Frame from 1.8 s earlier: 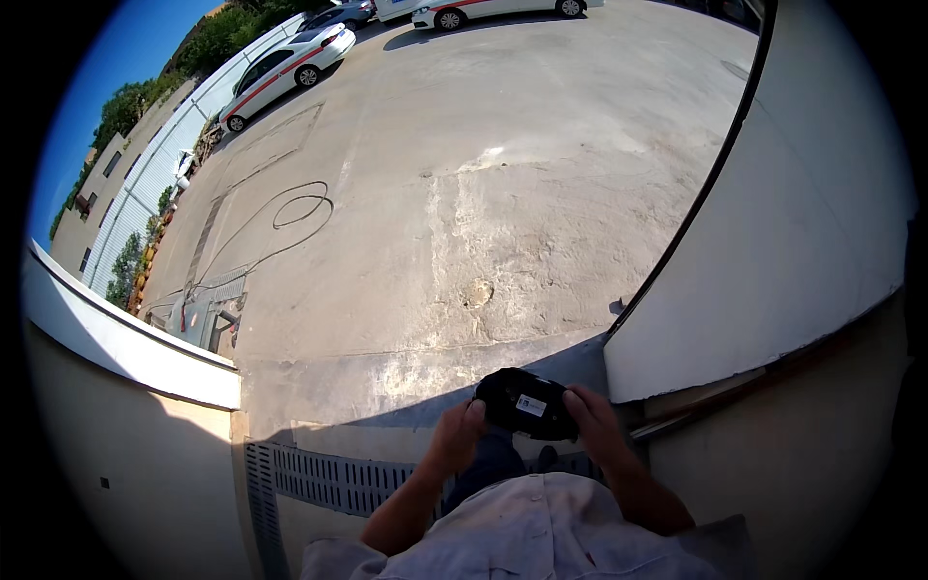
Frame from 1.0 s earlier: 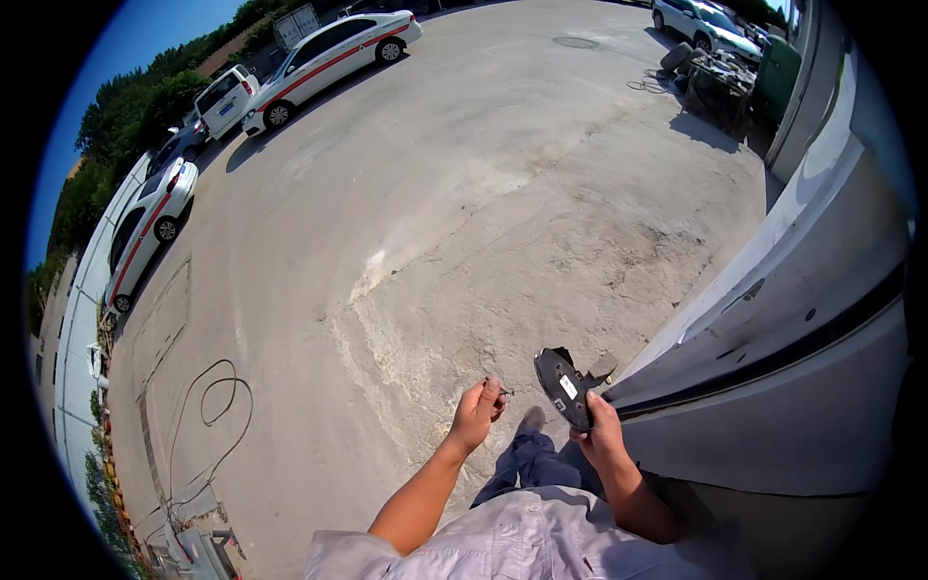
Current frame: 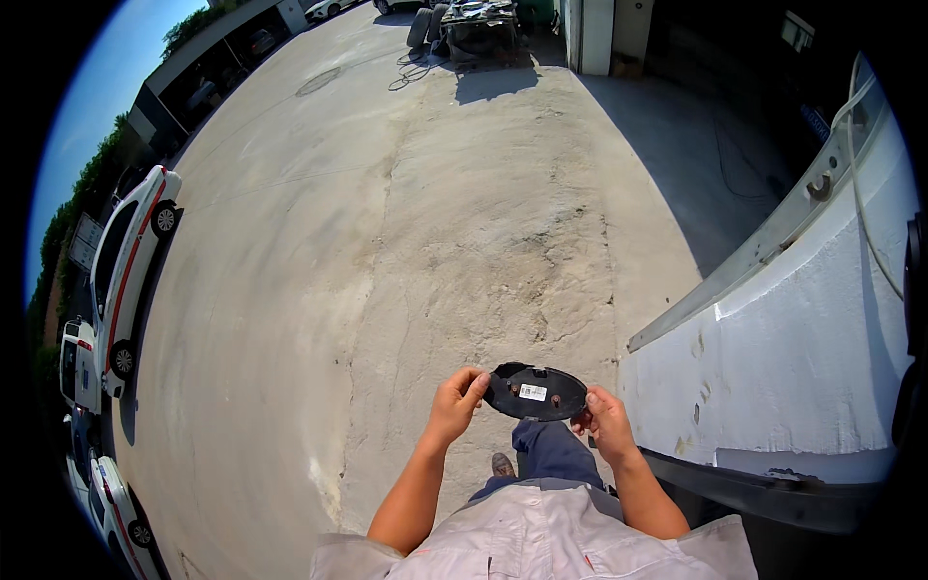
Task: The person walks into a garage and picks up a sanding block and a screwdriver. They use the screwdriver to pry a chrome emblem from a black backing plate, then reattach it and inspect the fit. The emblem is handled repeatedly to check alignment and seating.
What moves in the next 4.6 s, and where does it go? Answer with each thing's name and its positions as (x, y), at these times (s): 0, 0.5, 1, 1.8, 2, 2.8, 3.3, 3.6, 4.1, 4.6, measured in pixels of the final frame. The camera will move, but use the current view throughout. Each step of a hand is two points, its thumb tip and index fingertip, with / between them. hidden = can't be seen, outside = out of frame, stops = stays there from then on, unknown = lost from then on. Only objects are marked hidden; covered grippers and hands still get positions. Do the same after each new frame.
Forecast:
oval chrome car emblem with black backing plate: (535, 393) (552, 206) (565, 106) (627, 40) (637, 31) (667, 10) (684, 10) (692, 16) (705, 23) (710, 20)
left hand: (488, 378)/(491, 383) (508, 190)/(512, 200) (534, 97)/(540, 104) (606, 32)/(609, 38) (617, 23)/(619, 29) (654, 6)/(655, 7) (672, 6)/(673, 4) (681, 11)/(682, 12) (697, 17)/(698, 19) (705, 14)/(705, 17)
right hand: (590, 393)/(575, 401) (597, 211)/(586, 216) (598, 104)/(594, 112) (649, 42)/(645, 49) (660, 35)/(654, 39) (680, 15)/(681, 14) (696, 16)/(696, 13) (702, 22)/(702, 20) (713, 27)/(713, 28) (716, 24)/(716, 26)

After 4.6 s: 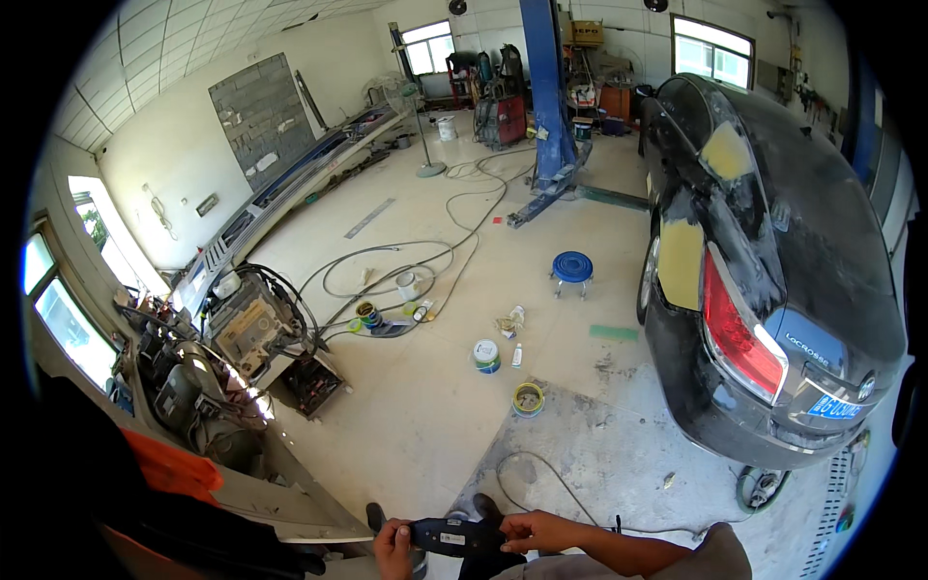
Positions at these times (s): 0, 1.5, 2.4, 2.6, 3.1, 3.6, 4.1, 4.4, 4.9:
oval chrome car emblem with black backing plate: (455, 538) (422, 166) (428, 136) (419, 128) (392, 125) (372, 129) (363, 123) (358, 127) (365, 141)
left hand: (405, 524)/(413, 523) (414, 166)/(417, 169) (423, 135)/(424, 137) (413, 128)/(414, 130) (387, 123)/(388, 126) (367, 132)/(369, 134) (361, 124)/(361, 127) (356, 127)/(356, 129) (364, 140)/(363, 143)
right hand: (505, 548)/(507, 542) (433, 161)/(435, 166) (436, 133)/(437, 137) (427, 125)/(427, 128) (400, 123)/(399, 126) (376, 123)/(376, 125) (368, 117)/(368, 119) (369, 112)/(370, 113) (396, 124)/(398, 126)

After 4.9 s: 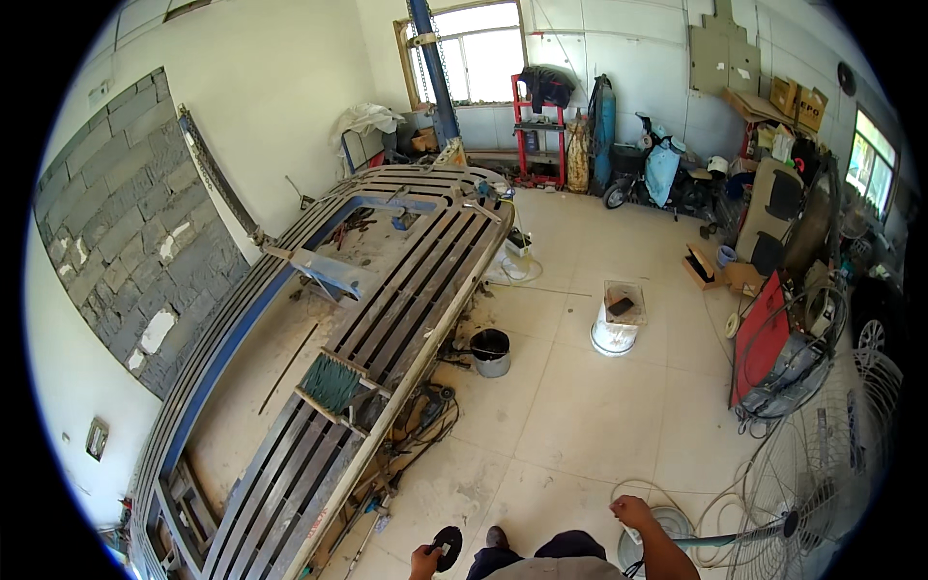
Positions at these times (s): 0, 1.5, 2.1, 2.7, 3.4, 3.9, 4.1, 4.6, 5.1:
oval chrome car emblem with black backing plate: (447, 548) (492, 311) (511, 305) (530, 299) (540, 322) (548, 314) (546, 308) (518, 318) (525, 287)
black smartphone in a case: (621, 306) (621, 306) (622, 320) (624, 327) (548, 269) (504, 267) (512, 281) (511, 299) (532, 278)
left hand: (439, 546)/(433, 546) (494, 308)/(486, 313) (503, 313)/(496, 316) (527, 294)/(521, 299) (537, 320)/(534, 326) (549, 314)/(549, 320) (547, 309)/(544, 314) (523, 317)/(521, 318) (529, 289)/(529, 290)
right hand: (611, 507)/(613, 507) (615, 314)/(619, 318) (611, 326)/(627, 332) (616, 333)/(633, 337) (549, 276)/(554, 272) (514, 272)/(503, 263) (522, 284)/(508, 277) (522, 302)/(505, 293) (541, 281)/(526, 272)

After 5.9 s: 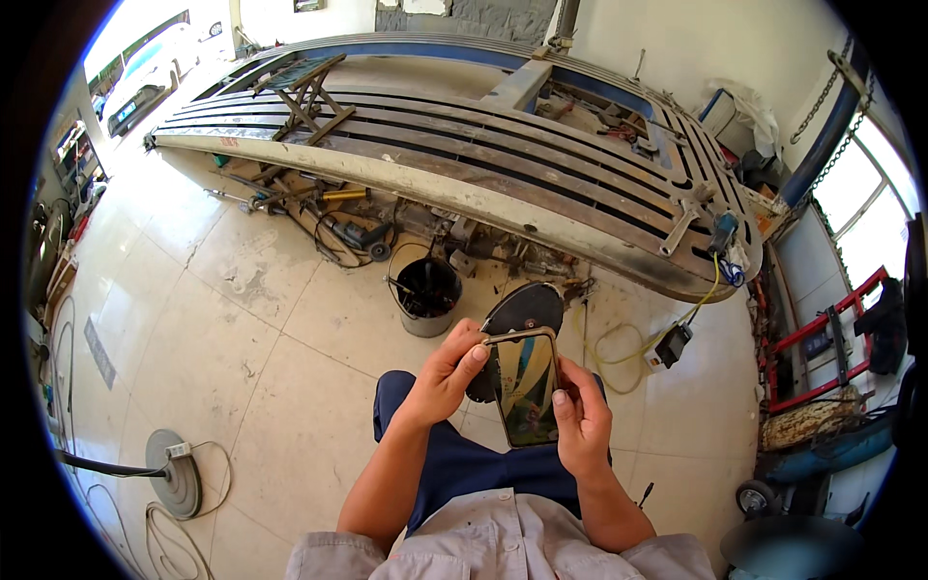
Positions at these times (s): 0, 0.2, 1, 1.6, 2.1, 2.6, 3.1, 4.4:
oval chrome car emblem with black backing plate: (515, 331) (519, 332) (449, 368) (500, 334) (507, 329) (411, 262) (375, 282) (379, 281)
black smartphone in a case: (528, 387) (531, 392) (680, 312) (744, 280) (736, 282) hidden hidden hidden
left hand: (488, 349)/(495, 352) (486, 354)/(496, 353) (442, 365)/(445, 371) (496, 338)/(496, 339) (503, 333)/(500, 333) (412, 276)/(416, 269) (374, 294)/(376, 290) (382, 295)/(381, 289)
right hand: (558, 392)/(560, 360) (562, 397)/(563, 363) (692, 317)/(691, 309) (754, 280)/(756, 279) (745, 276)/(739, 277) (559, 283)/(557, 277) (434, 300)/(430, 300) (441, 300)/(443, 292)

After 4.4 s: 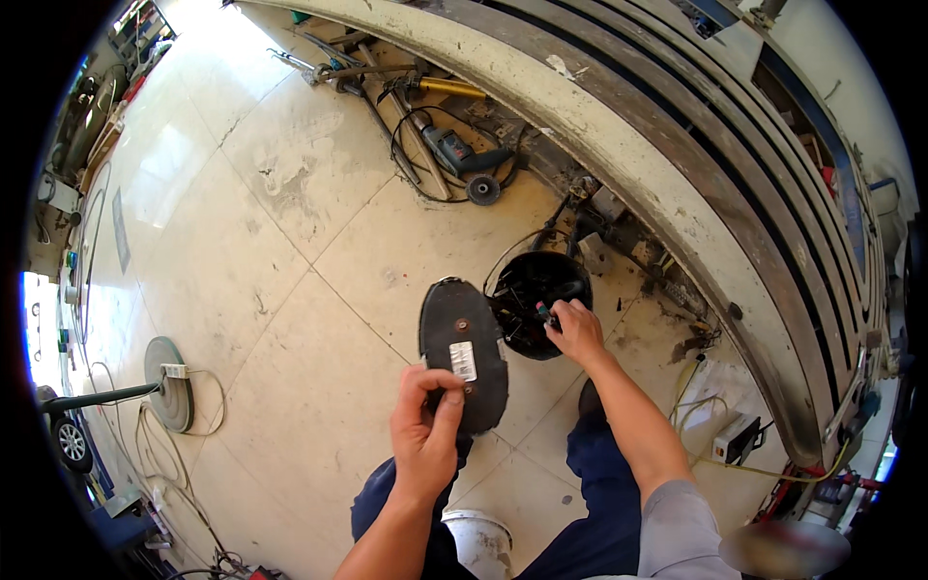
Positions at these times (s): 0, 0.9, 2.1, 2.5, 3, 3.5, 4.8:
oval chrome car emblem with black backing plate: (464, 357) (656, 366) (668, 369) (663, 364) (664, 358) (665, 344) (658, 349)
needle-nose pliers with green and red handles: (548, 315) (680, 427) (647, 417) (641, 419) (658, 415) (656, 415) (636, 413)
left hand: (460, 393)/(462, 383) (643, 359)/(640, 335) (652, 363)/(649, 343) (646, 355)/(642, 337) (646, 347)/(645, 331) (651, 360)/(640, 327) (649, 366)/(636, 332)
right hand: (551, 327)/(558, 316) (667, 445)/(675, 439) (645, 435)/(667, 409) (630, 441)/(643, 415) (649, 433)/(670, 402) (647, 434)/(661, 427) (624, 434)/(641, 429)

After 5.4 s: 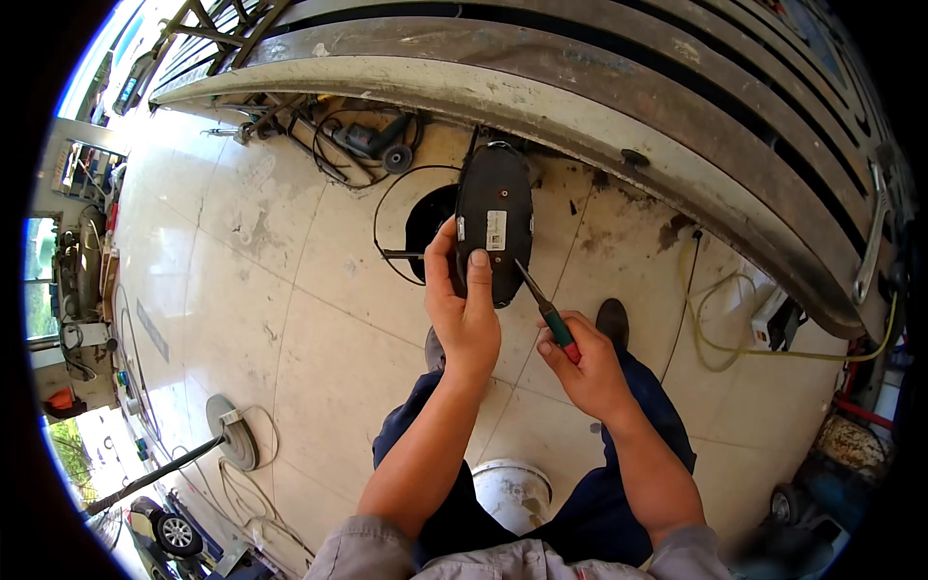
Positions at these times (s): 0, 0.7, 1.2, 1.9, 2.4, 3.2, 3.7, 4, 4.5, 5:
oval chrome car emblem with black backing plate: (494, 226) (527, 229) (540, 231) (515, 232) (509, 231) (548, 265) (545, 267) (543, 258) (540, 255) (549, 264)
needle-nose pliers with green and red handles: (550, 312) (541, 327) (548, 339) (541, 326) (582, 304) (596, 282) (605, 283) (612, 284) (632, 287) (619, 281)
left hand: (477, 251)/(459, 221) (501, 262)/(486, 225) (558, 286)/(517, 230) (527, 273)/(492, 233) (492, 248)/(492, 234) (535, 282)/(531, 261) (528, 275)/(527, 254) (525, 267)/(527, 249) (537, 276)/(528, 246) (539, 280)/(534, 252)
right hand: (541, 345)/(543, 332) (561, 353)/(550, 382) (568, 351)/(551, 377) (530, 350)/(539, 359) (567, 332)/(578, 320) (588, 315)/(608, 304) (590, 308)/(596, 308) (599, 309)/(615, 293) (607, 316)/(623, 300) (608, 318)/(615, 299)

